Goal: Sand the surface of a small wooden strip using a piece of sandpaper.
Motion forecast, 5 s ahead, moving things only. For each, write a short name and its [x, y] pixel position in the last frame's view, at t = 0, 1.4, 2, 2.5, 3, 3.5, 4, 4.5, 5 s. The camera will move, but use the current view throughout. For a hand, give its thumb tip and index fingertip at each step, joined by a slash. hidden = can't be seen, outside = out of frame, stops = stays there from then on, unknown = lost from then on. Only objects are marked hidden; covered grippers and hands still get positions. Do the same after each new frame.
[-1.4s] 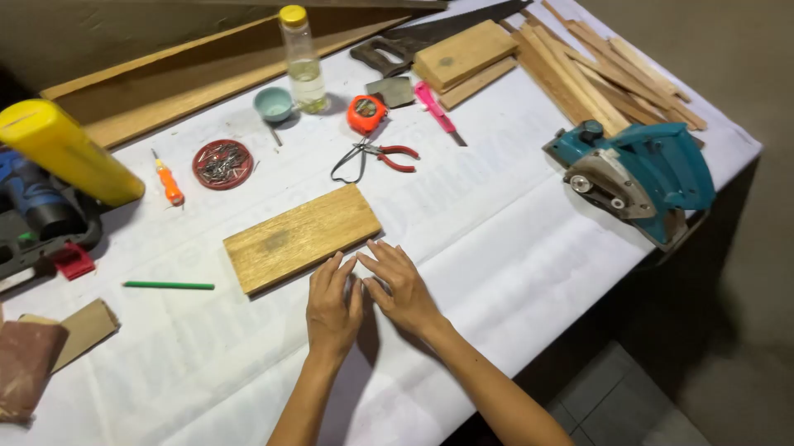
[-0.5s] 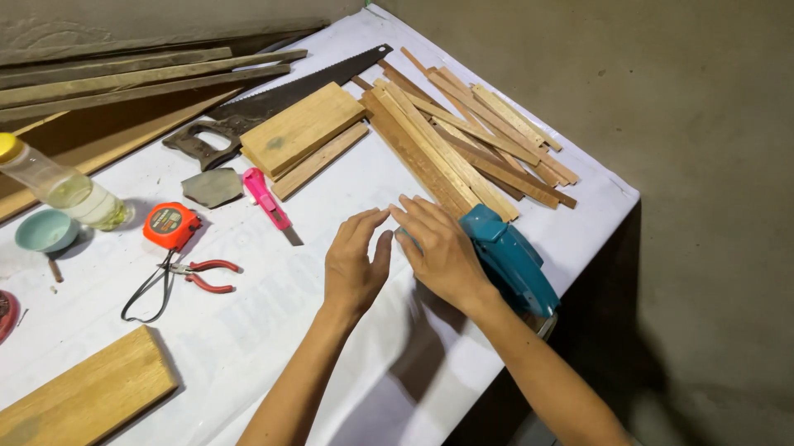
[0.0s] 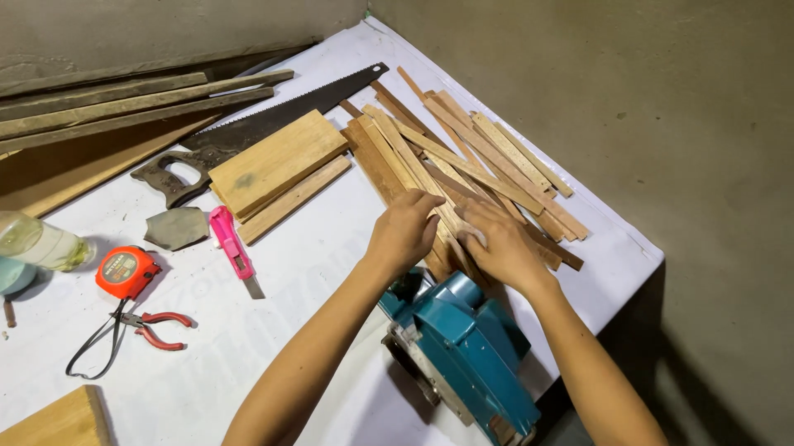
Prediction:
thin flat wooden strip: [505, 167] [505, 167] [505, 167] [510, 170] [502, 151] [477, 153] [445, 170] [398, 191] [297, 262]
long pale wooden strip: [469, 167] [469, 167] [495, 159] [521, 165] [527, 168] [533, 171] stops
bunch of wooden strips: [416, 180] [443, 183] [449, 190] [444, 190] [439, 194] [439, 195] [446, 204] stops
left hand: [435, 219]/[441, 202] [444, 179]/[451, 168] [427, 176]/[450, 160] [433, 171]/[446, 157] [428, 187]/[443, 174] [439, 177]/[448, 154] [441, 180]/[455, 154] [390, 197]/[403, 181] [266, 306]/[269, 283]
right hand: [465, 237]/[462, 211] [492, 190]/[492, 172] [514, 168]/[505, 151] [510, 187]/[517, 169] [522, 159]/[521, 152] [505, 163]/[494, 157] [468, 191]/[464, 165] [426, 210]/[415, 182] [312, 296]/[288, 276]

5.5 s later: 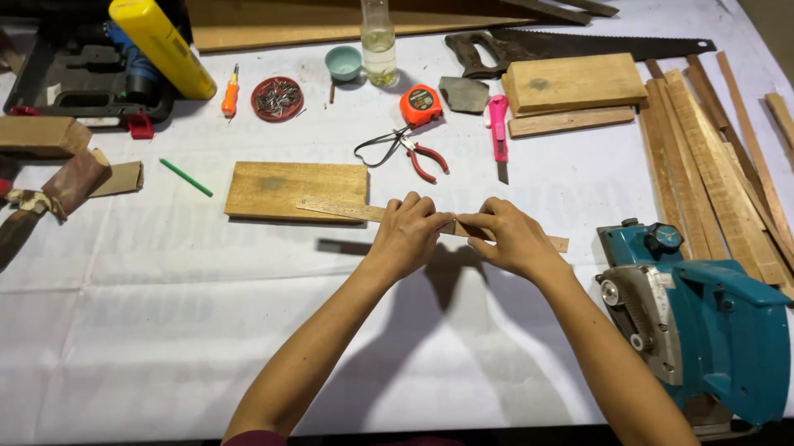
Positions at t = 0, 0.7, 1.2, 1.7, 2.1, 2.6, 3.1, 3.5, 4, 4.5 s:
thin flat wooden strip: [434, 224] [418, 241] [337, 228] stops
folded reddish-brown sandpaper: [74, 182] [74, 182] [74, 182] [74, 182] [74, 182] [57, 165] [64, 145] [169, 156] [339, 199] [400, 237]
left hand: [435, 232]/[452, 219] [398, 246]/[417, 232] [314, 245]/[313, 220] [125, 238]/[112, 211] [21, 185]/[10, 162] [30, 181]/[36, 175] [36, 169]/[1, 148] [129, 176]/[112, 145] [312, 224]/[308, 182] [372, 266]/[382, 218]
right hand: [474, 241]/[461, 222] [436, 256]/[427, 235] [325, 247]/[319, 230] [133, 235]/[113, 217] [32, 186]/[2, 168] [41, 166]/[16, 156] [43, 155]/[4, 139] [147, 172]/[118, 150] [331, 223]/[312, 197] [414, 253]/[401, 207]

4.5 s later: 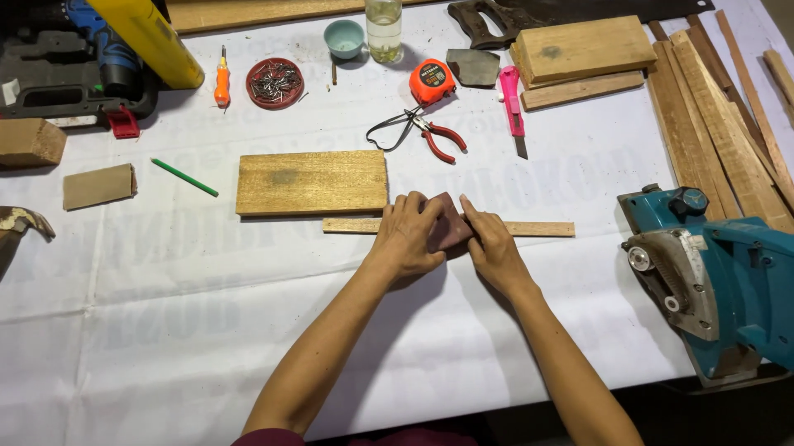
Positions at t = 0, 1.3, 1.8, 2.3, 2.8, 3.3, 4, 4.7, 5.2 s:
thin flat wooden strip: [449, 228] [569, 232] stops
folded reddish-brown sandpaper: [448, 223] [552, 205] [571, 211] [504, 162] [534, 190] [562, 215] [553, 213] [545, 203] [489, 155]
left hand: [436, 257]/[440, 208] [540, 218]/[556, 201] [560, 224]/[572, 206] [499, 176]/[512, 163] [528, 203]/[536, 192] [554, 229]/[560, 214] [546, 227]/[554, 212] [538, 219]/[547, 206] [482, 168]/[497, 154]
right hand: [474, 238]/[461, 194] [576, 239]/[603, 199] [579, 245]/[578, 223] [568, 242]/[573, 218] [566, 245]/[574, 222] [559, 241]/[570, 226] [554, 243]/[566, 230] [557, 241]/[568, 220] [557, 240]/[568, 215]

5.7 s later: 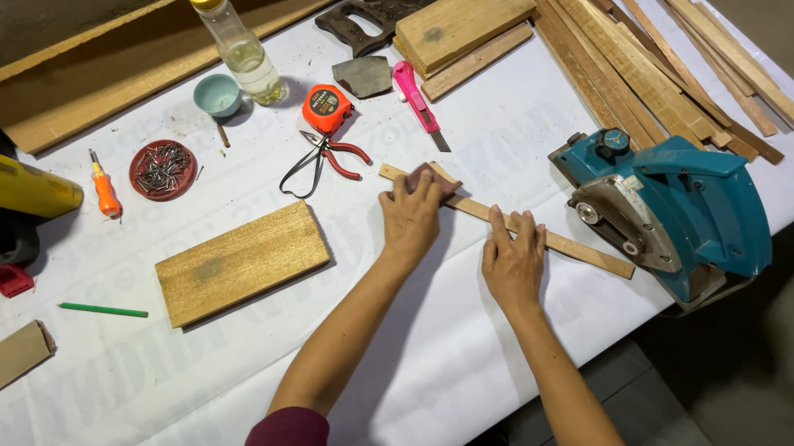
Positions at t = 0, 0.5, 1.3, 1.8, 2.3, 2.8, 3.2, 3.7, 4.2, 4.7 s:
thin flat wooden strip: [505, 221] [501, 222] [493, 227] [493, 225] [493, 224] [491, 225] [487, 229] [477, 229] [478, 225] [482, 230]
folded reddish-brown sandpaper: [433, 183] [463, 205] [470, 210] [414, 183] [386, 177] [434, 193] [399, 170] [418, 204] [466, 216] [389, 195]
left hand: [428, 205]/[435, 189] [461, 225]/[465, 211] [465, 232]/[468, 218] [414, 204]/[427, 183] [383, 200]/[392, 179] [429, 213]/[437, 196] [398, 191]/[398, 173] [414, 227]/[420, 212] [462, 235]/[465, 217] [388, 214]/[396, 196]
right hand: [491, 238]/[494, 210] [498, 242]/[491, 218] [499, 232]/[493, 224] [490, 230]/[483, 216] [492, 230]/[485, 217] [491, 231]/[483, 217] [485, 235]/[476, 221] [483, 235]/[476, 224] [487, 240]/[483, 230] [486, 241]/[477, 226]

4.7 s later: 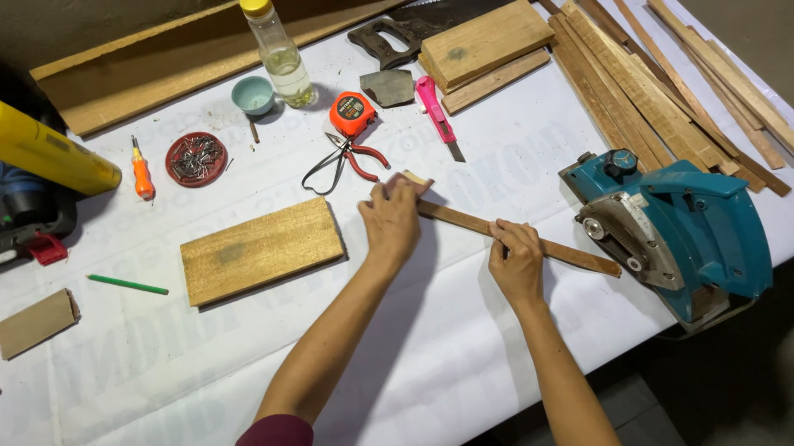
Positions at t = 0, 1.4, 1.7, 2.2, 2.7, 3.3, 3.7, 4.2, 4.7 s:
thin flat wooden strip: [496, 229] [483, 225] [481, 225] [480, 225] [483, 225] [401, 226] [362, 230] [373, 234] [378, 243]
folded reddish-brown sandpaper: [408, 188] [401, 188] [451, 202] [388, 186] [426, 196] [370, 185] [342, 217] [389, 227] [382, 245]
left hand: [406, 207]/[415, 190] [399, 208]/[404, 190] [443, 227]/[449, 207] [382, 208]/[389, 188] [422, 214]/[427, 200] [366, 190]/[357, 177] [332, 221]/[309, 205] [340, 257]/[344, 236] [346, 277]/[351, 256]
right hand: [499, 240]/[492, 225] [480, 228]/[474, 220] [485, 232]/[479, 223] [480, 229]/[471, 219] [482, 230]/[474, 219] [408, 226]/[400, 220] [383, 222]/[364, 194] [406, 242]/[367, 220] [402, 266]/[364, 243]

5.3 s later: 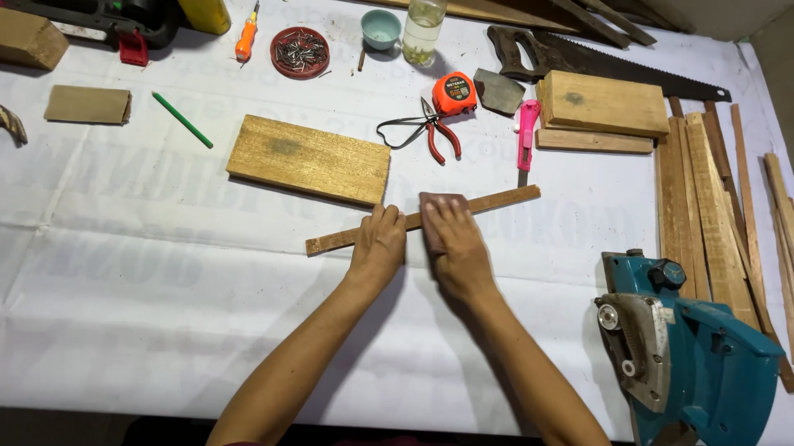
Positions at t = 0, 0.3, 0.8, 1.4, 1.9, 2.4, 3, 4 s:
thin flat wooden strip: [424, 219] [426, 218] [425, 220] [430, 221] [432, 218] [436, 217] [434, 221] [400, 224]
folded reddish-brown sandpaper: [444, 221] [468, 214] [437, 225] [494, 211] [507, 207] [469, 218] [464, 223] [431, 221]
left hand: [389, 233]/[398, 223] [391, 228]/[402, 213] [395, 232]/[402, 220] [398, 229]/[410, 218] [410, 223]/[415, 212] [414, 228]/[423, 209] [416, 230]/[424, 210] [384, 232]/[388, 227]
right hand: [444, 245]/[428, 208] [472, 240]/[453, 203] [439, 250]/[420, 211] [492, 230]/[479, 195] [506, 232]/[492, 194] [469, 239]/[452, 206] [461, 245]/[445, 211] [430, 243]/[411, 212]

